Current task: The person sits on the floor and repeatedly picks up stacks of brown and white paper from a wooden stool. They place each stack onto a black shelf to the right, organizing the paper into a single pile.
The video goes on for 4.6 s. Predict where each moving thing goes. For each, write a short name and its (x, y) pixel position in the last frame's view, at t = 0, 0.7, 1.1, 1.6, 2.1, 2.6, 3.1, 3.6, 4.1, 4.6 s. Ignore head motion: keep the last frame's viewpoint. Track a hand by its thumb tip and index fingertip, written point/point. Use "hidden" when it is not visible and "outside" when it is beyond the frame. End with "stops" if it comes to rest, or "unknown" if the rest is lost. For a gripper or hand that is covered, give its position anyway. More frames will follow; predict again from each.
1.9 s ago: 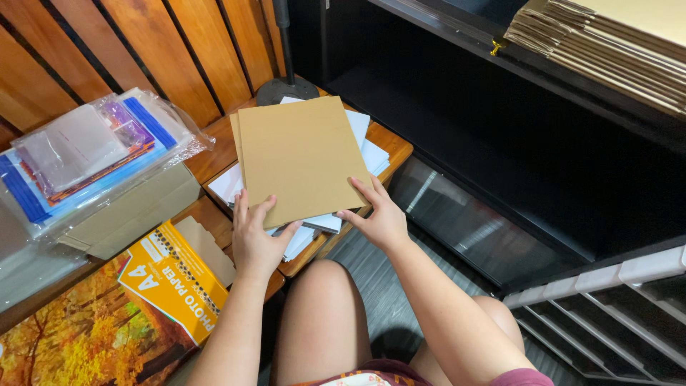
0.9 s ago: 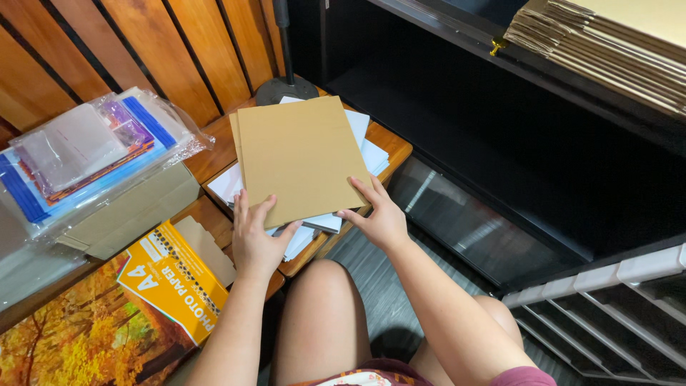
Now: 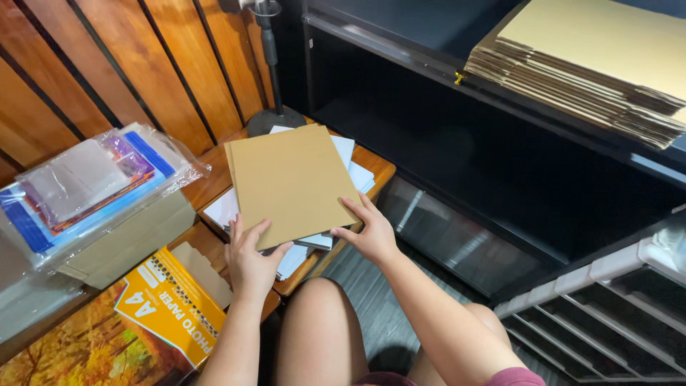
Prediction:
flat brown cardboard sheet: (292, 184) (316, 144) (364, 77) (484, 15) outside (586, 9) (578, 34) (578, 34) (572, 37) (572, 37)
left hand: (292, 245)/(268, 222) (303, 205)/(285, 187) (351, 148)/(322, 114) (471, 75)/(449, 42) (551, 36)/outside (555, 37)/(548, 8) (549, 52)/(539, 28) (549, 53)/(541, 29) (549, 51)/(538, 14) (400, 185)/(397, 168)
right hand: (331, 232)/(343, 197) (370, 191)/(380, 158) (441, 142)/(462, 102) (577, 92)/(621, 52) (664, 74)/outside (655, 67)/(681, 53) (638, 78)/(664, 67) (640, 81)/(663, 69) (647, 81)/outside (545, 203)/(550, 197)

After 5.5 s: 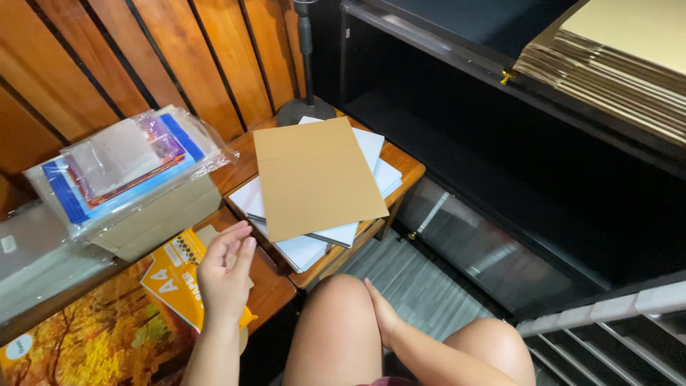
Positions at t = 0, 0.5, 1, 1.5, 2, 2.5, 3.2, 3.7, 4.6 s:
left hand: (248, 241)/(249, 232) (280, 229)/(277, 218) (311, 237)/(284, 198) (317, 234)/(288, 204) (313, 233)/(283, 199) (307, 233)/(283, 200) stops
right hand: (365, 280)/(339, 295) (365, 284)/(360, 278) (361, 217)/(372, 191) (358, 207)/(370, 193) (348, 225)/(363, 186) (351, 222)/(365, 188) (349, 222)/(366, 187) (358, 208)/(366, 188) (353, 218)/(366, 187)

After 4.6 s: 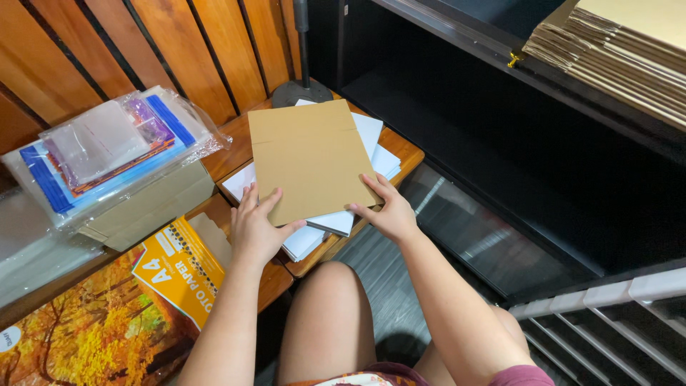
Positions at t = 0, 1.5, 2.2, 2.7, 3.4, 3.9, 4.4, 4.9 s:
flat brown cardboard sheet: (311, 160) (314, 161) (349, 124) (492, 14) outside outside outside outside
left hand: (303, 223)/(279, 189) (300, 218)/(277, 189) (318, 178)/(296, 152) (414, 90)/(388, 47) (655, 1)/outside (655, 15)/outside (654, 23)/outside (651, 28)/outside
right hand: (352, 206)/(364, 174) (361, 206)/(367, 178) (406, 164)/(418, 138) (557, 97)/(589, 58) outside outside outside outside

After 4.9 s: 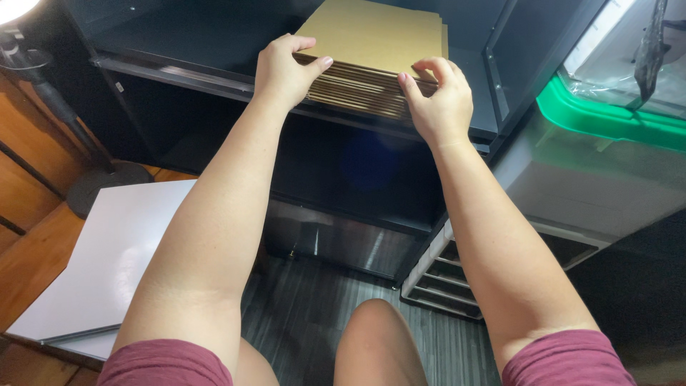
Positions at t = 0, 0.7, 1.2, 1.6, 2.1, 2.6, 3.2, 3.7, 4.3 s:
flat brown cardboard sheet: (372, 35) (373, 36) (366, 56) (366, 56) hidden hidden hidden hidden hidden
left hand: (331, 60)/(314, 41) (324, 59)/(309, 31) (263, 195)/(245, 169) (137, 300)/(117, 289) (77, 336)/(31, 326) (86, 331)/(27, 331) (83, 333)/(26, 337) (86, 334)/(33, 338) (79, 331)/(46, 335)
right hand: (404, 75)/(414, 70) (405, 75)/(419, 64) (412, 149)/(418, 143) (299, 208)/(298, 206) (202, 289)/(198, 278) (174, 320)/(178, 279) (180, 322)/(180, 280) (187, 313)/(179, 279) (185, 306)/(190, 269)

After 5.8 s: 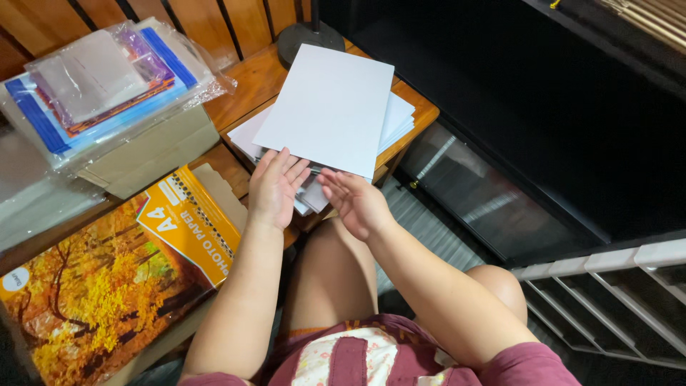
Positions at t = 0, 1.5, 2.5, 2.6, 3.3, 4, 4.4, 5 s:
glossy white paper sheet: (328, 109) (343, 119) (342, 118) (342, 117) (367, 84) outside outside outside
left hand: (286, 146)/(281, 143) (306, 169)/(286, 154) (310, 183)/(278, 151) (310, 180)/(279, 149) (315, 156)/(277, 109) outside outside outside
right hand: (336, 173)/(333, 170) (397, 158)/(401, 141) (389, 160)/(394, 149) (392, 158)/(394, 147) (422, 139)/(425, 116) outside outside outside

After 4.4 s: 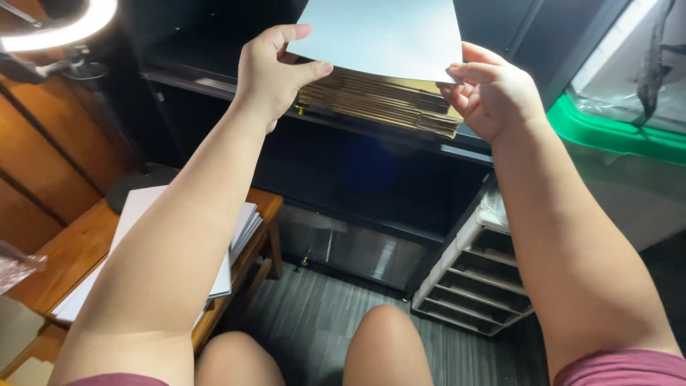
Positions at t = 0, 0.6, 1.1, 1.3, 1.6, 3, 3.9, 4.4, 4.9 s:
glossy white paper sheet: (381, 32) (402, 34) (395, 50) (394, 51) (393, 53) (391, 57) (375, 96) (375, 96) hidden
left hand: (330, 66)/(310, 30) (352, 62)/(333, 25) (351, 71)/(333, 44) (350, 74)/(330, 48) (353, 75)/(331, 53) (342, 75)/(333, 59) (148, 286)/(122, 276) (143, 311)/(102, 300) (140, 317)/(85, 311)
right hand: (451, 71)/(453, 46) (450, 71)/(458, 54) (442, 78)/(453, 66) (439, 79)/(452, 70) (436, 84)/(442, 76) (433, 93)/(439, 92) (286, 244)/(282, 238) (228, 282)/(227, 260) (207, 304)/(208, 269)

